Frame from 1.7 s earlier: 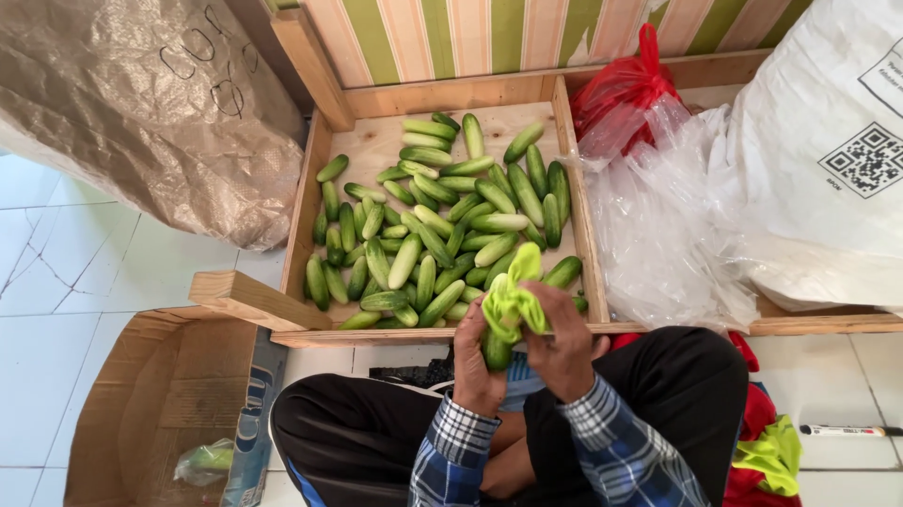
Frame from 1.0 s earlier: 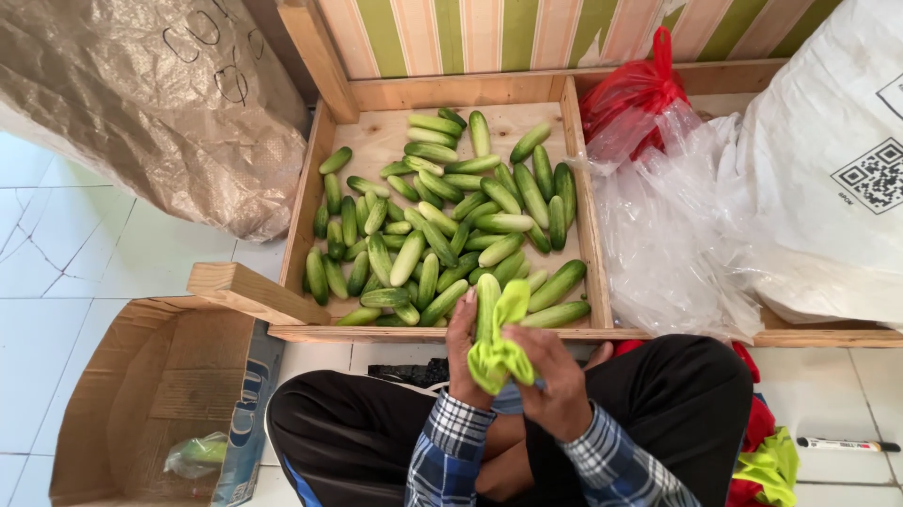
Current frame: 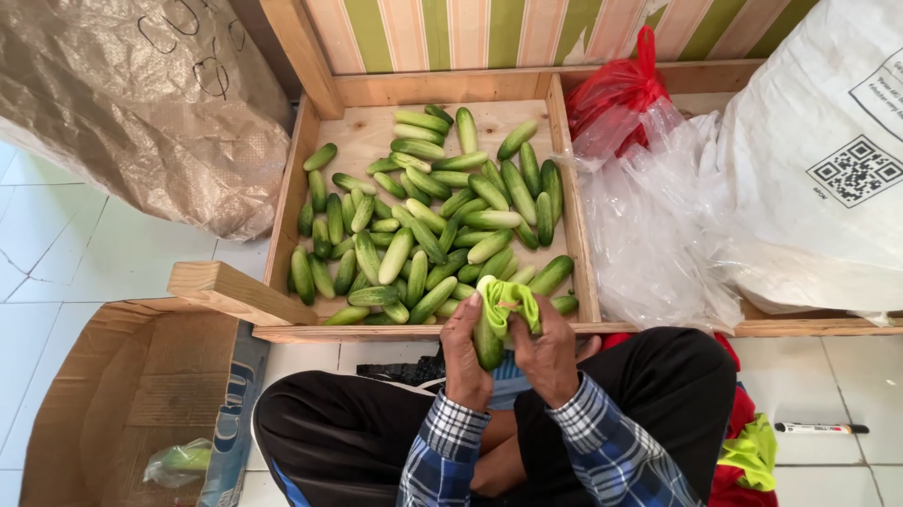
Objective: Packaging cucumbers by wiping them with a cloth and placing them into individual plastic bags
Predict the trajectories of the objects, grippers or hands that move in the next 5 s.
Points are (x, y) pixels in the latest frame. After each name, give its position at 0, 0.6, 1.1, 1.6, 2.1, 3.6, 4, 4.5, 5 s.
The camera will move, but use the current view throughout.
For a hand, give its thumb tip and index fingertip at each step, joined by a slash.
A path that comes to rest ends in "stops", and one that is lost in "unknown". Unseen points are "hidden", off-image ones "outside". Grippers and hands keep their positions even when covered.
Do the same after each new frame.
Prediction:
green cucumber: (488, 327) (453, 306) (493, 299) (495, 301) (498, 293) (420, 272) (461, 271) (522, 264) (502, 230)
lime green wiping cloth: (511, 304) (499, 370) stops
small clear plastic bag: hidden hidden hidden hidden (628, 177) (471, 236) (482, 246) (469, 244) (464, 240)
left hand: (479, 293)/(490, 292) (434, 287)/(450, 285) (478, 276)/(494, 282) (480, 278)/(495, 285) (482, 265)/(503, 272) (419, 253)/(420, 244) (466, 260)/(463, 250) (453, 243)/(440, 235) (459, 260)/(470, 248)
right hand: (505, 309)/(514, 293) (505, 372)/(502, 351) (607, 246)/(613, 229) (617, 225)/(622, 223) (646, 203)/(648, 203) (584, 236)/(586, 223) (469, 291)/(475, 271) (538, 276)/(520, 266) (469, 252)/(489, 247)

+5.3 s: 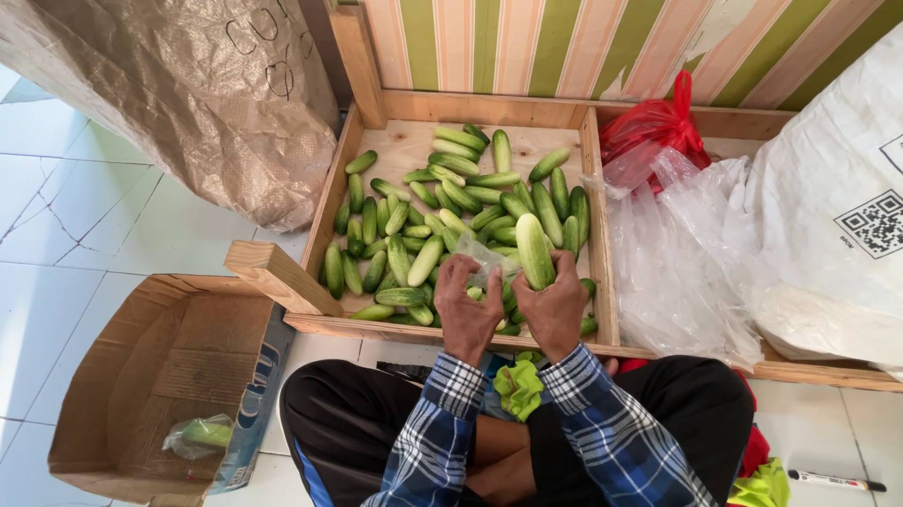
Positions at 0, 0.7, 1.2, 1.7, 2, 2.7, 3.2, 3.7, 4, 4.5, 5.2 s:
green cucumber: (535, 252) (544, 247) (538, 253) (549, 264) (539, 284) (528, 271) (508, 296) (515, 296) (511, 292) (520, 295) (519, 295)
small clear plastic bag: (487, 262) (501, 257) (503, 260) (510, 267) (513, 261) (499, 265) (513, 285) (518, 290) stops
left hand: (495, 271)/(481, 271) (473, 273)/(483, 260) (481, 271)/(486, 256) (493, 258)/(492, 255) (500, 256)/(500, 255) (524, 257)/(528, 259) (515, 249)/(512, 252) (506, 259)/(514, 253) (510, 261)/(513, 255) (504, 265)/(506, 258) (526, 248)/(517, 253)
right hand: (522, 273)/(541, 259) (533, 271)/(550, 254) (531, 278)/(547, 260) (551, 282)/(561, 252) (541, 298)/(542, 266) (533, 289)/(552, 256) (536, 279)/(538, 282) (552, 274)/(551, 270) (546, 274)/(550, 257) (547, 259)/(548, 256) (533, 267)/(534, 264)

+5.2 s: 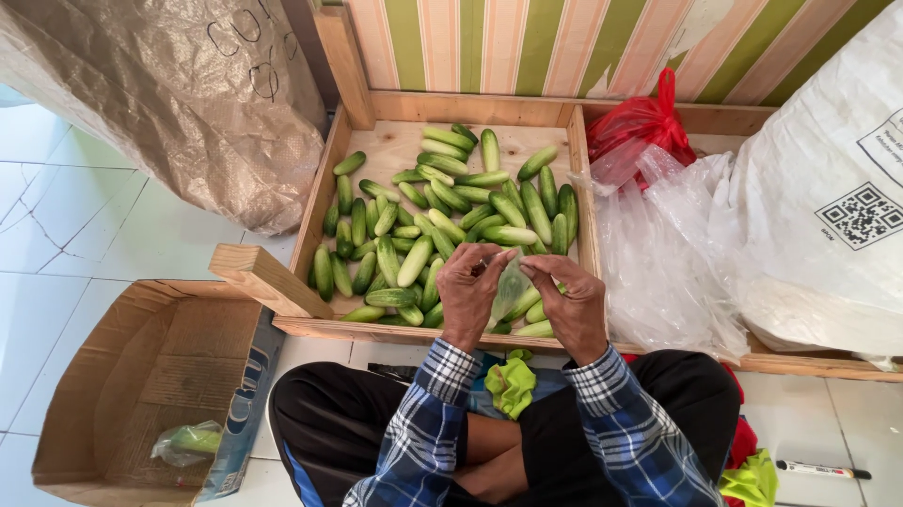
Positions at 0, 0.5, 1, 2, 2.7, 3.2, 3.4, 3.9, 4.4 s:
green cucumber: (508, 293) (499, 310) (510, 305) (516, 305) (501, 324) (492, 337) (488, 338) (498, 330) (498, 330)
small clear plastic bag: (509, 289) (502, 304) (511, 301) (516, 298) (502, 310) (493, 329) (491, 331) (499, 321) (499, 325)
left hand: (514, 246)/(505, 251) (523, 268)/(515, 258) (522, 269)/(519, 261) (519, 268)/(519, 256) (513, 264)/(520, 280) (515, 274)/(518, 296) (520, 284)/(525, 292) (518, 273)/(525, 277) (518, 280)/(523, 287)

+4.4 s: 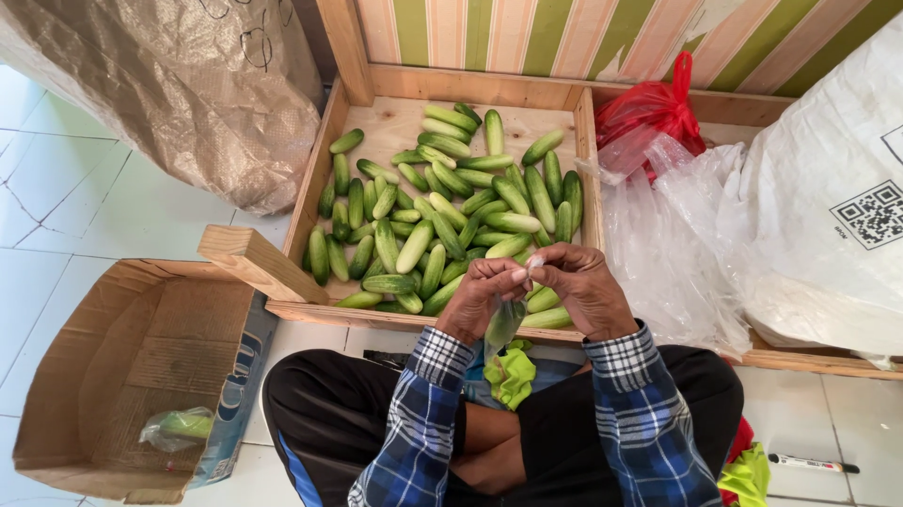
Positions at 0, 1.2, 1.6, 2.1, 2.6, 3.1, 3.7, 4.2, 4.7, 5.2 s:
green cucumber: (502, 324) (487, 269) (485, 280) (479, 287) (481, 284) (494, 295) (485, 308) (498, 312) hidden hidden
small clear plastic bag: (504, 318) (492, 274) (489, 286) (482, 292) (483, 287) (491, 291) (481, 298) (494, 306) (484, 304) (481, 310)
left hand: (525, 273)/(530, 280) (483, 271)/(505, 280) (489, 308)/(501, 311) (480, 320)/(485, 317) (473, 309)/(473, 304) (478, 285)/(491, 275) (471, 288)/(477, 277) (484, 297)/(487, 294) (479, 303)/(477, 298) (482, 309)/(483, 301)
right hand: (525, 270)/(528, 259) (501, 293)/(505, 287) (503, 339)/(505, 335) (494, 344)/(494, 337) (495, 320)/(491, 319) (490, 285)/(489, 284) (486, 282)/(485, 284) (494, 287)/(504, 283) (481, 309)/(483, 292) (482, 312)/(482, 301)

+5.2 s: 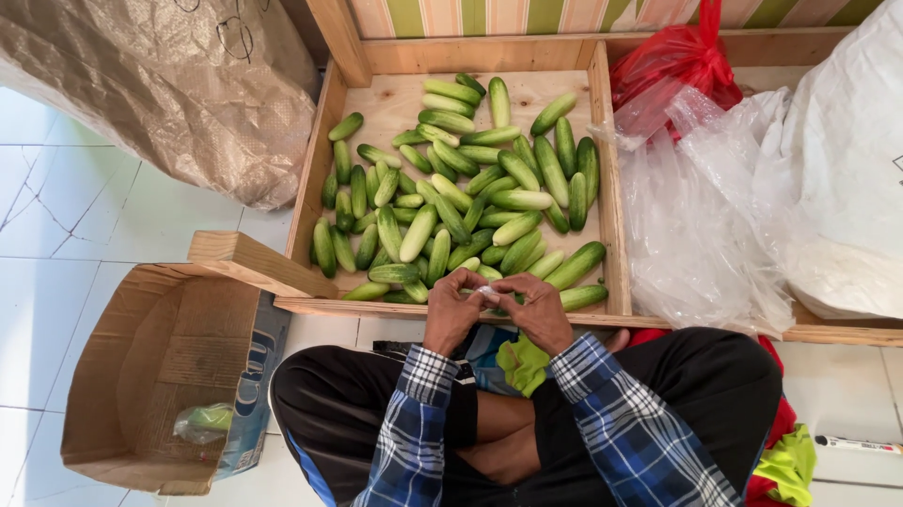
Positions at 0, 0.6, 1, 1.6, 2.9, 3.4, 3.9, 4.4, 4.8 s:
small clear plastic bag: (487, 294) (489, 296) (488, 294) (499, 300) (509, 300) (504, 296) (508, 300) (494, 290) (500, 290)
right hand: (487, 296)/(487, 284) (487, 297)/(488, 283) (486, 297)/(487, 285) (499, 295)/(496, 292) (511, 289)/(503, 285) (501, 294)/(499, 282) (510, 290)/(501, 285) (483, 312)/(486, 283) (503, 293)/(496, 288)

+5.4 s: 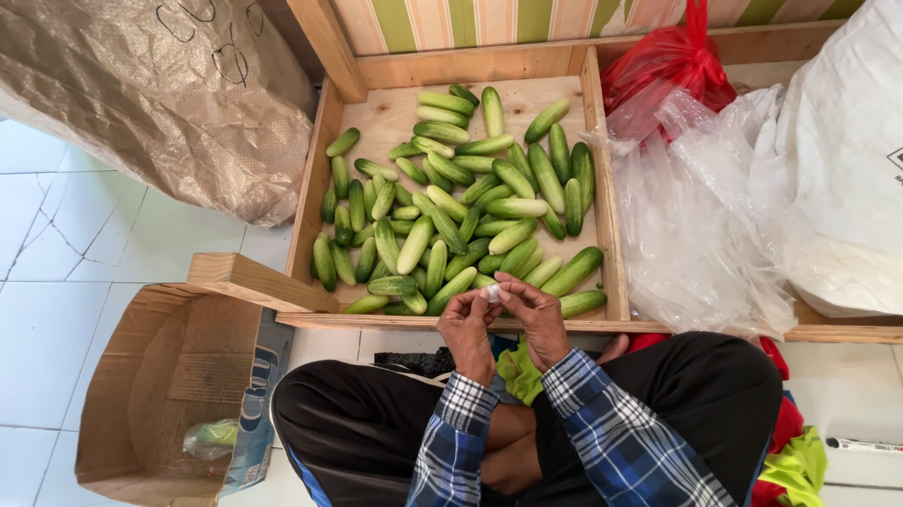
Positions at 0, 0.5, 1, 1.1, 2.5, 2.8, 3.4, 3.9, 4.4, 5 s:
green cucumber: hidden (505, 312) (507, 309) (504, 310) (500, 307) (503, 310) (502, 309) (477, 299) (398, 314) (206, 370)
small clear plastic bag: (494, 296) (502, 302) (501, 298) (500, 299) (497, 301) (500, 303) (499, 305) (475, 296) (401, 311) (214, 366)
left hand: (487, 290)/(486, 293) (492, 285)/(495, 289) (499, 295)/(493, 283) (492, 290)/(490, 283) (478, 286)/(484, 297) (478, 289)/(487, 298) (489, 291)/(487, 298) (442, 282)/(442, 287) (344, 302)/(348, 310) (146, 379)/(151, 385)
right hand: (498, 293)/(496, 288) (502, 293)/(496, 290) (502, 288)/(495, 282) (495, 286)/(487, 282) (492, 285)/(488, 279) (497, 281)/(495, 280) (494, 286)/(492, 284) (467, 318)/(480, 271) (420, 325)/(424, 297) (243, 390)/(234, 357)

